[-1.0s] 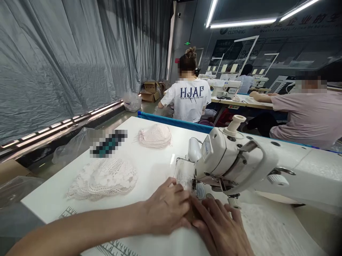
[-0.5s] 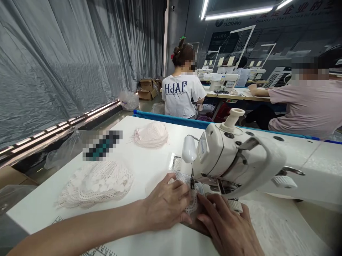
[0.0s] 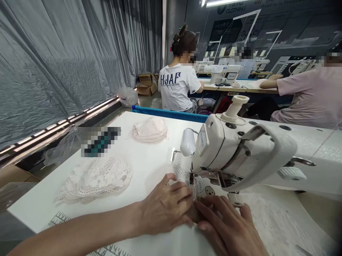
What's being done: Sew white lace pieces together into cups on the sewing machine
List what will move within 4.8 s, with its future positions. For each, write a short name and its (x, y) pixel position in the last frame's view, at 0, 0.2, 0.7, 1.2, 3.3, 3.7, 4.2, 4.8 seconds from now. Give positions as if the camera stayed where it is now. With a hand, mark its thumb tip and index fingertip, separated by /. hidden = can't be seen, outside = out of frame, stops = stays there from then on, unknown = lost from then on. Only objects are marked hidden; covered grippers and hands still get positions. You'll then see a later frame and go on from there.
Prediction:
white lace cup piece: (188, 182) (188, 182) (188, 181) (185, 171) (168, 238) (179, 220) (187, 217) (195, 198)
left hand: (198, 224)/(194, 200) (197, 221)/(192, 201) (199, 221)/(196, 200) (196, 207)/(194, 191) (186, 199)/(179, 202) (182, 185)/(183, 189) (187, 208)/(182, 206) (198, 216)/(187, 211)
right hand: (203, 217)/(195, 202) (203, 221)/(196, 208) (201, 223)/(195, 208) (200, 210)/(195, 194) (198, 212)/(195, 203) (196, 228)/(190, 208) (201, 223)/(196, 208) outside/(198, 215)

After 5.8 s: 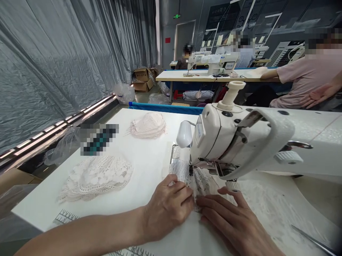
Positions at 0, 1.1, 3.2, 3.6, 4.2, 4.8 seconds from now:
white lace cup piece: (193, 182) (190, 168) outside outside outside outside
left hand: (190, 194)/(191, 200) (185, 183)/(190, 182) outside unknown
right hand: (210, 209)/(201, 215) (196, 212)/(195, 187) unknown

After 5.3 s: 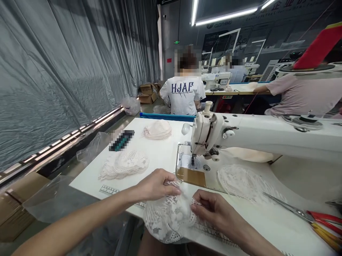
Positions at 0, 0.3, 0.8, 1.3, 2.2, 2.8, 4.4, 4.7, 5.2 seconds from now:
white lace cup piece: (169, 215) (173, 185) (177, 171) (173, 166) (172, 163) (173, 162) (177, 151) (178, 148) (166, 161)
left hand: (182, 192)/(174, 195) (187, 174)/(178, 170) (187, 164)/(181, 157) (192, 175)/(192, 174) (192, 174)/(194, 170) (192, 172)/(194, 168) (191, 164)/(192, 169) (189, 161)/(194, 162) (178, 175)/(183, 171)
right hand: (189, 205)/(198, 211) (191, 185)/(198, 193) (194, 190)/(191, 177) (205, 177)/(196, 171) (214, 181)/(197, 174) (210, 185)/(197, 180) (205, 181)/(197, 174) (206, 176)/(197, 172) (219, 183)/(220, 179)

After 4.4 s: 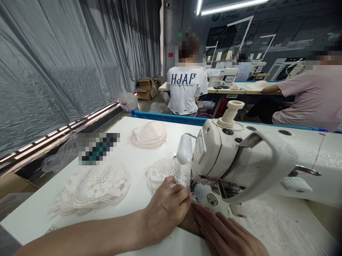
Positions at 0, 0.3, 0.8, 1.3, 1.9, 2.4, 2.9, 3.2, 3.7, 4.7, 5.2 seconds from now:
white lace cup piece: (168, 175) (169, 169) (150, 185) (233, 248) (234, 255) (283, 255) stops
white lace cup piece with mesh lining: (281, 231) (281, 231) (306, 254) hidden outside outside outside outside outside hidden outside
left hand: (188, 198)/(189, 203) (186, 189)/(192, 189) (167, 208)/(176, 200) outside outside/(184, 246) outside (189, 245)/(192, 240) (193, 243)/(171, 238) outside/(181, 244) unknown
right hand: (211, 242)/(196, 213) (211, 224)/(196, 208) (237, 253)/(236, 234) unknown

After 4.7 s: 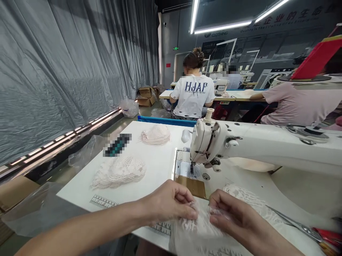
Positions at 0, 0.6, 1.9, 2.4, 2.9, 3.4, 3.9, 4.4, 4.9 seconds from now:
white lace cup piece with mesh lining: (200, 228) (196, 206) (196, 179) (197, 177) (194, 178) (195, 177) (197, 177) (197, 175) (191, 166)
left hand: (209, 223)/(198, 213) (195, 195)/(194, 185) (186, 175)/(190, 179) (194, 187)/(189, 188) (186, 181)/(188, 187) (188, 184)/(190, 188) (190, 186)/(192, 190) (192, 187)/(194, 189) (192, 181)/(193, 176)
right hand: (208, 211)/(215, 219) (205, 188)/(201, 183) (199, 203)/(196, 186) (208, 189)/(197, 186) (202, 190)/(196, 187) (206, 192)/(196, 192) (207, 191)/(198, 195) (195, 205)/(196, 187) (194, 191)/(195, 170)

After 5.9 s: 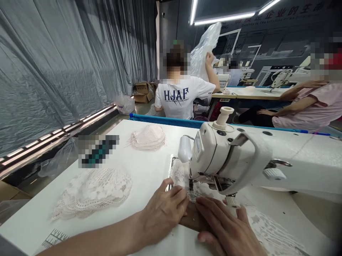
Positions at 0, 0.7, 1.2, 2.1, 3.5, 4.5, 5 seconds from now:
white lace cup piece with mesh lining: (188, 182) (177, 171) (161, 229) (159, 238) (171, 195) (168, 176) (167, 170)
left hand: (187, 205)/(190, 201) (174, 184)/(171, 194) outside (178, 199)/(184, 198) unknown
right hand: (201, 229)/(196, 204) (194, 223)/(195, 200) outside/(184, 245) (204, 242)/(190, 236) (197, 233)/(190, 210) (198, 233)/(193, 207) (198, 230)/(194, 204)

